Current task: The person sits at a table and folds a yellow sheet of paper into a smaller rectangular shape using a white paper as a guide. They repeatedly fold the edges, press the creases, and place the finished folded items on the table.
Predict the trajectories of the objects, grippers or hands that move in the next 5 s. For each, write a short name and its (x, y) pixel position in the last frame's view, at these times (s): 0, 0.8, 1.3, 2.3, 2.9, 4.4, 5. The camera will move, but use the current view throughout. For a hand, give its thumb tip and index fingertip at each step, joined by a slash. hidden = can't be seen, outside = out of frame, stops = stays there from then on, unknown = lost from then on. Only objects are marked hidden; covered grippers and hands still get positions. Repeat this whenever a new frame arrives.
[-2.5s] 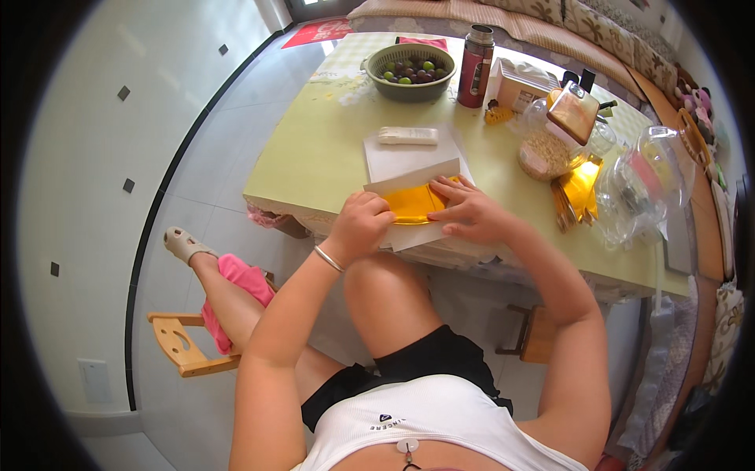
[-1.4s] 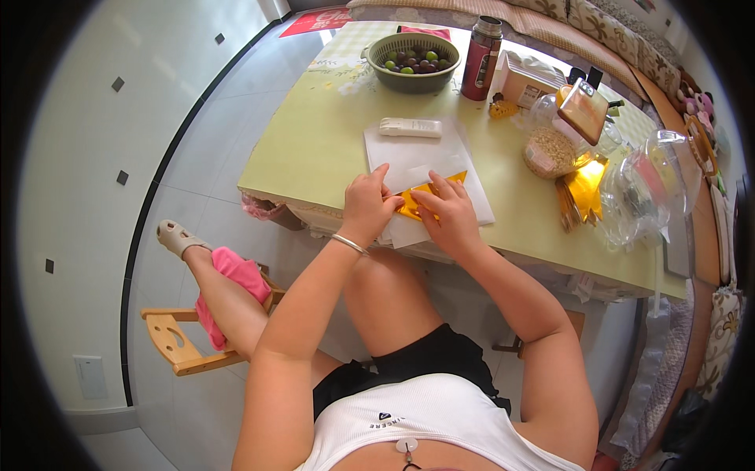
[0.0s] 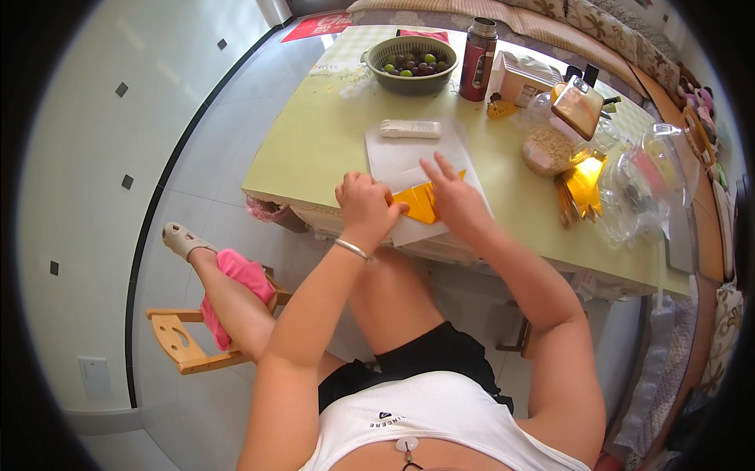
gold foil paper sheet with white back: (418, 201) (426, 206) (424, 205) (412, 209) (370, 231) (348, 318) (366, 269)
left hand: (401, 208)/(388, 198) (416, 218)/(415, 190) (433, 262)/(436, 204) (376, 217)/(375, 207) (336, 249)/(332, 247) (319, 331)/(316, 328) (348, 302)/(345, 302)
right hand: (433, 201)/(421, 167) (442, 200)/(431, 176) (438, 214)/(432, 174) (449, 213)/(446, 206) (423, 230)/(419, 218) (387, 302)/(385, 306) (394, 291)/(391, 281)

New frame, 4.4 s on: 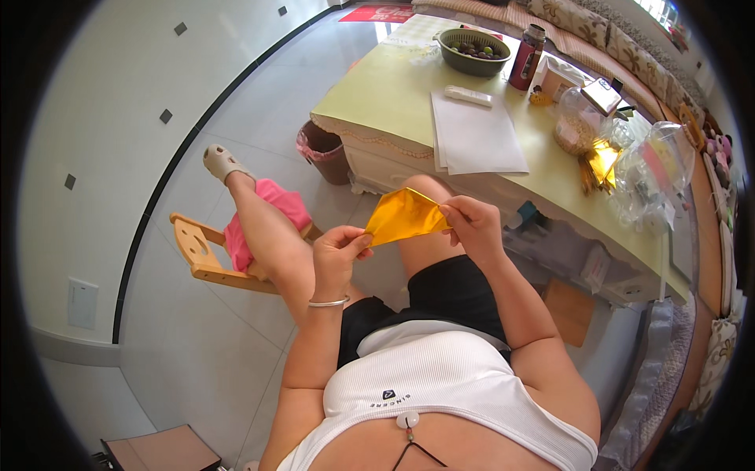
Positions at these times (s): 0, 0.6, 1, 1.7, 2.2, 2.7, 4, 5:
gold foil paper sheet with white back: (406, 215) (426, 181) (543, 166) (604, 160) stops
left hand: (367, 236)/(365, 234) (401, 214)/(398, 214) (446, 221)/(448, 215) (442, 232)/(447, 228) (454, 182)/(455, 165) (452, 157)/(451, 155) (440, 132)/(433, 119) (454, 149)/(470, 138)
right hand: (443, 209)/(440, 213) (447, 205)/(443, 200) (546, 188)/(544, 184) (608, 164)/(610, 167) (548, 162)/(549, 159) (503, 176)/(501, 148) (503, 128)/(511, 131) (502, 129)/(505, 126)

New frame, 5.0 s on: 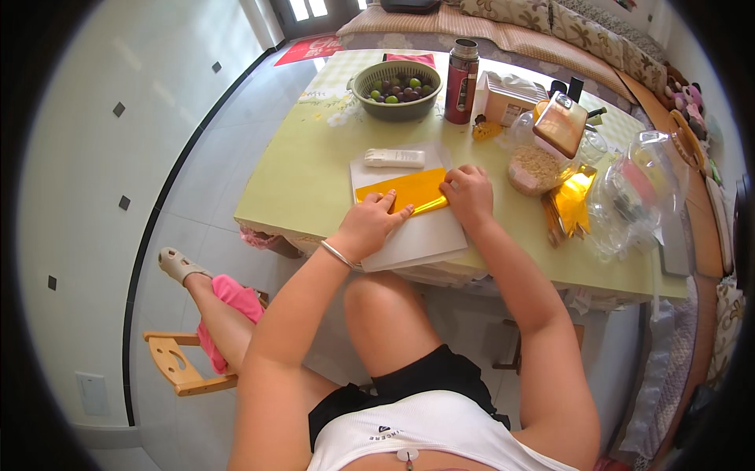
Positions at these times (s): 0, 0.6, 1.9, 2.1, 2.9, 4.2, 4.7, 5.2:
gold foil paper sheet with white back: (408, 194) (408, 199) (408, 204) (410, 207) (410, 208) (419, 204) stops
left hand: (390, 227)/(407, 208) (369, 244)/(354, 203) (369, 205)/(366, 211) (369, 216)/(362, 220) (381, 223)/(407, 210) (403, 215)/(401, 214) stops
right hand: (444, 184)/(448, 180) (456, 212)/(463, 183) (452, 185)/(453, 191) (452, 192)/(454, 197) (410, 241)/(409, 204) (461, 202)/(450, 192) (459, 205)/(447, 194) (461, 204)/(461, 200)

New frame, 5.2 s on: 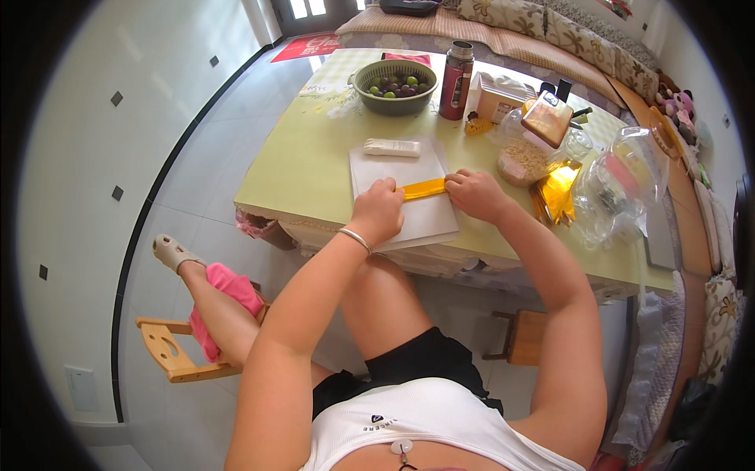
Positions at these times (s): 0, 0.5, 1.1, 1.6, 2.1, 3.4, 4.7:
gold foil paper sheet with white back: (415, 192) (416, 187) (412, 196) (400, 202) (399, 204) (393, 190) (389, 190)
left hand: (397, 207)/(398, 198) (406, 196)/(402, 196) (378, 184)/(391, 178) (402, 254)/(403, 242) (379, 240)/(376, 238) (360, 188)/(354, 192) (403, 234)/(385, 193)
right hand: (453, 194)/(452, 189) (443, 174)/(442, 167) (438, 195)/(432, 166) (432, 234)/(428, 220) (429, 231)/(426, 225) (417, 185)/(424, 183) (416, 182)/(423, 182)

